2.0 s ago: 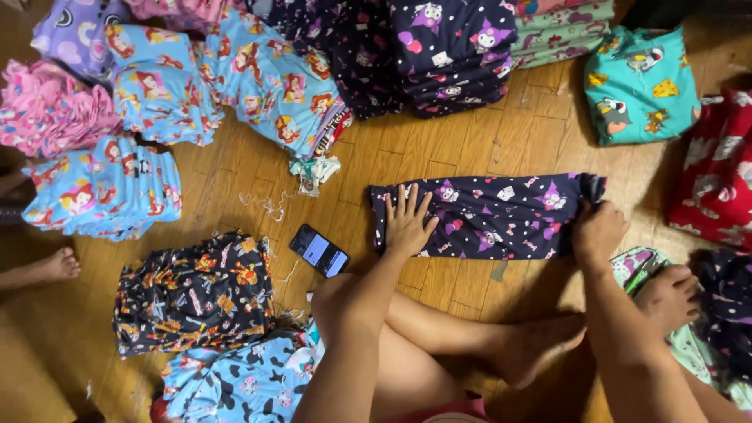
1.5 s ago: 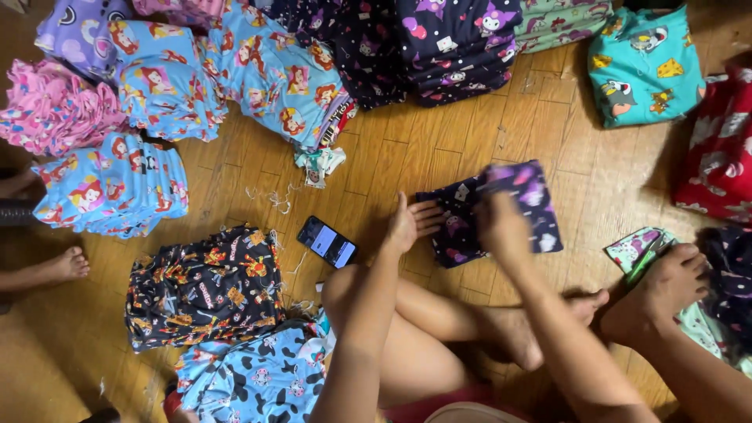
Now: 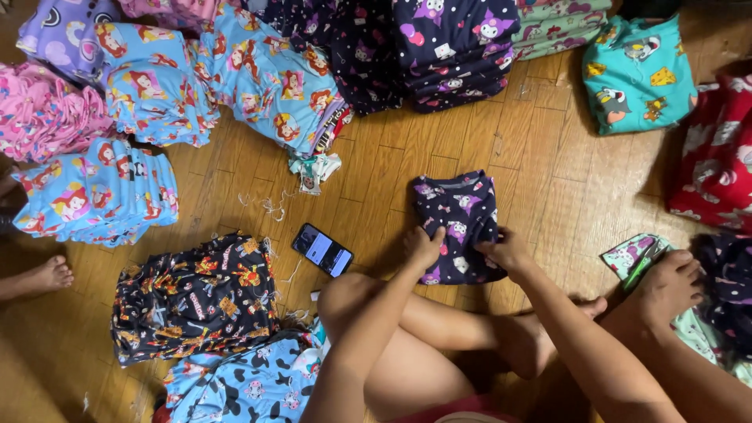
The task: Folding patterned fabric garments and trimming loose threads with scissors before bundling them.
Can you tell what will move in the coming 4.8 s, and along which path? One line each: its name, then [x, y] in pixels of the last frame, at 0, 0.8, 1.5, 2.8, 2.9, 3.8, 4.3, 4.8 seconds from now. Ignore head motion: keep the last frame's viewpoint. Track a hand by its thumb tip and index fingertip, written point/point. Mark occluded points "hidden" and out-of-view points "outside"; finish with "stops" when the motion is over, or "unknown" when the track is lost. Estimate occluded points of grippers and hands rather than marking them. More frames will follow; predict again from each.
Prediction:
navy cartoon-print garment: [458, 227] outside outside stops
left hand: [441, 227]/[423, 232] outside [388, 62]/[387, 41] [417, 94]/[400, 57] [412, 96]/[402, 62] [413, 84]/[408, 74] [411, 108]/[425, 74] [422, 120]/[399, 114]
right hand: [481, 243]/[496, 227] outside [530, 205]/[535, 192] stops

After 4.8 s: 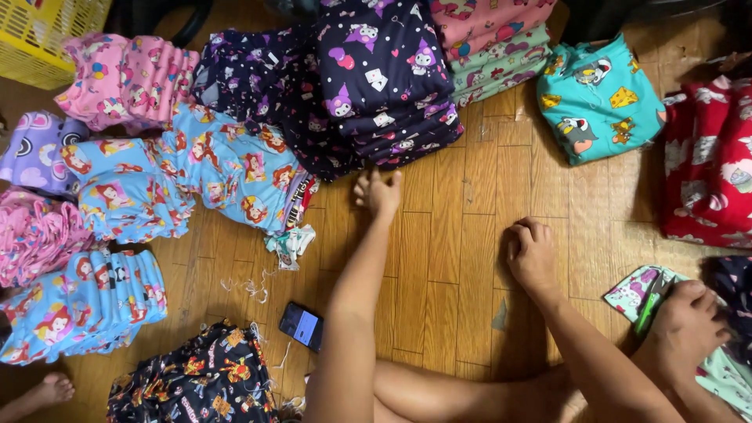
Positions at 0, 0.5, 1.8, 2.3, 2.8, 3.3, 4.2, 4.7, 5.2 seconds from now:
navy cartoon-print garment: [383, 56] [365, 50] [466, 264] [484, 247] [486, 224] stops
stack of folded navy garments: [390, 94] [377, 92] [468, 262] [484, 250] [485, 227] stops
white patterned fabric strip: [289, 244] [289, 244] [289, 244] [289, 244] [289, 244] [285, 241] [166, 267] [367, 399] [424, 371]
left hand: [394, 173]/[371, 171] [381, 169]/[373, 171] [368, 290]/[380, 262] [426, 292]/[413, 264] [345, 248]/[347, 246] [291, 261]/[283, 266] [121, 223]/[137, 244] [284, 329]/[295, 338] [389, 330]/[367, 279]
right hand: [512, 242]/[511, 231] [445, 148]/[447, 130] [519, 214]/[520, 202] [405, 260]/[408, 222] [390, 218]/[401, 189] [387, 217]/[398, 190] [416, 238]/[429, 208] [357, 360]/[352, 351] [401, 322]/[400, 328]

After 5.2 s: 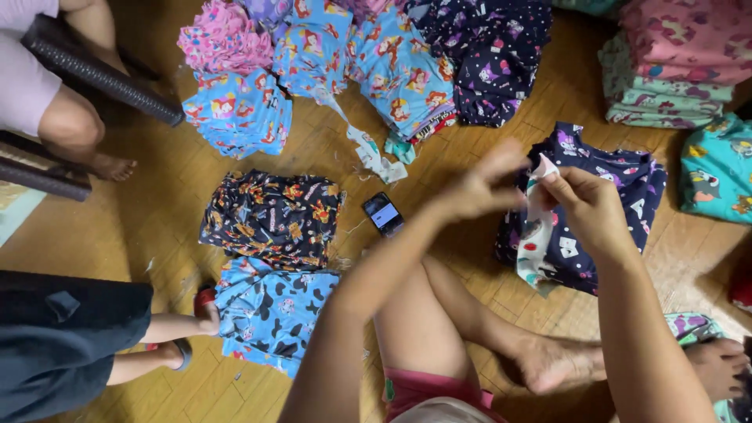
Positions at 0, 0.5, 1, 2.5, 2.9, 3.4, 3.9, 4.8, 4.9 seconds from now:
stack of folded navy garments: [584, 214] [584, 214] [584, 214] [551, 276] [556, 263] [540, 276] [549, 269] stops
white patterned fabric strip: [537, 223] [613, 196] [588, 213] hidden [450, 241] hidden hidden [556, 242] [558, 250]
left hand: [514, 197]/[516, 158] [494, 171]/[488, 172] [454, 190]/[459, 188] [486, 270]/[512, 275] [435, 235]/[428, 237] [547, 278]/[543, 276] [578, 258]/[564, 257] [548, 230]/[553, 228] [547, 226]/[549, 225]
right hand: [554, 174]/[542, 184] outside outside [623, 263]/[613, 268] [675, 285]/[667, 281] [591, 259]/[573, 254] [536, 267]/[542, 270] [562, 250]/[557, 240] [553, 254]/[555, 246]

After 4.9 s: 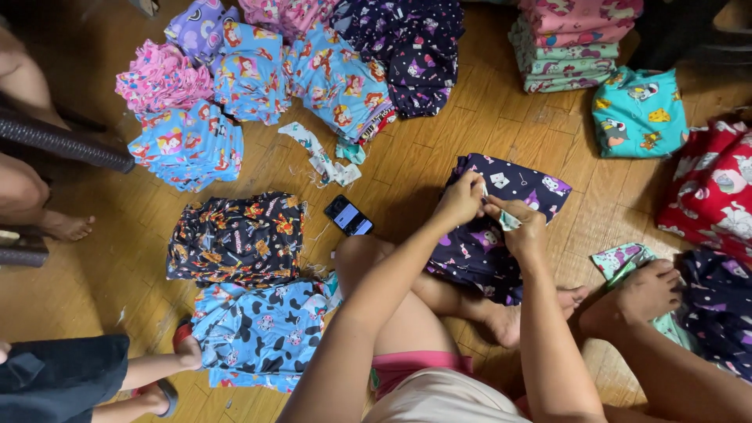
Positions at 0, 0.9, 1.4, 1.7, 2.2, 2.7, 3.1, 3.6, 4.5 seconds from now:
white patterned fabric strip: [493, 206] [495, 213] [489, 204] [482, 218] [465, 215] [473, 203] [479, 194] [484, 203] [490, 206]
left hand: [481, 188]/[483, 187] [461, 208]/[453, 222] [440, 177]/[437, 191] [448, 179]/[449, 195] [450, 181]/[452, 197] [489, 188]/[484, 194] [479, 204]/[478, 198] [480, 203]/[480, 200] [442, 187]/[440, 193]
right hand: [487, 207]/[488, 200] [553, 196]/[532, 207] [538, 149]/[552, 176] [511, 215]/[515, 210] [477, 214]/[472, 214] [481, 209]/[486, 207] [482, 197]/[487, 192] [482, 200]/[487, 197] [546, 168]/[556, 168]

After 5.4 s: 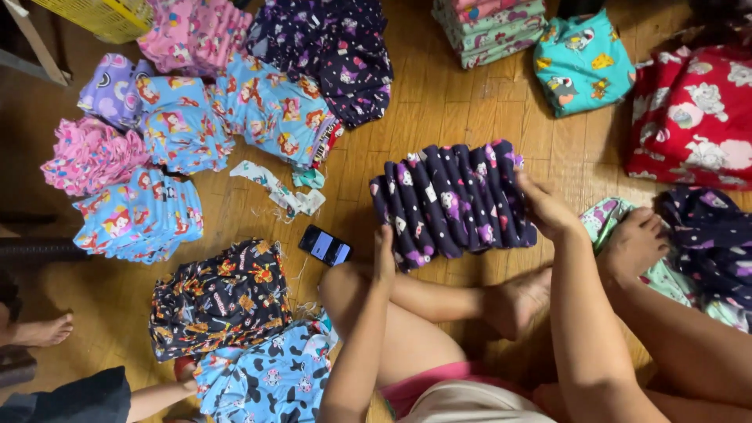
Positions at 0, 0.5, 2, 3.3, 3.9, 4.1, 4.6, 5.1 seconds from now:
stack of folded navy garments: [452, 202] [452, 198] [356, 136] [129, 134] stops
green thread scissors: [611, 226] [611, 226] [611, 226] [611, 226] [586, 238] [604, 229] hidden hidden
navy cartoon-print garment: [707, 241] [707, 241] [707, 241] [707, 241] [707, 241] [707, 241] [708, 256] [586, 175]
left hand: [387, 222]/[381, 223] [434, 229]/[401, 216] [259, 186]/[253, 186] [339, 240]/[324, 232] [346, 240]/[335, 238] [346, 241]/[335, 239] [343, 244]/[333, 241] [345, 250]/[335, 245]
right hand: [525, 182]/[519, 171] [477, 193]/[510, 148] [361, 195]/[369, 147] [620, 194]/[620, 196] [602, 218]/[612, 222] [613, 202]/[613, 210] [727, 225]/[731, 203] [587, 135]/[597, 136]

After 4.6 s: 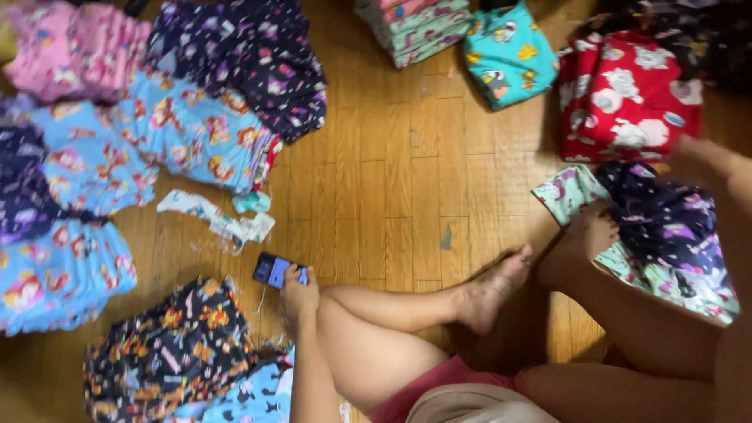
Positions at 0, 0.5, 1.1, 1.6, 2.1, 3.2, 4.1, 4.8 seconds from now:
green thread scissors: hidden hidden hidden hidden hidden [415, 191] [456, 179] [507, 181]
navy cartoon-print garment: [660, 217] [571, 173] [440, 211] [438, 204] [420, 206] [429, 223] [433, 229] [427, 249]
left hand: [309, 270]/[296, 267] [313, 275]/[300, 272] [319, 275]/[310, 274] [357, 237]/[357, 234] [470, 257]/[454, 197] [382, 181]/[376, 175] [369, 184]/[354, 173] [425, 229]/[427, 220]
right hand: [669, 184]/[669, 163] [557, 124]/[565, 122] [539, 169]/[518, 157] [500, 232]/[521, 234] [455, 235]/[458, 232] [408, 195]/[412, 184] [446, 172]/[451, 171] [483, 192]/[478, 187]

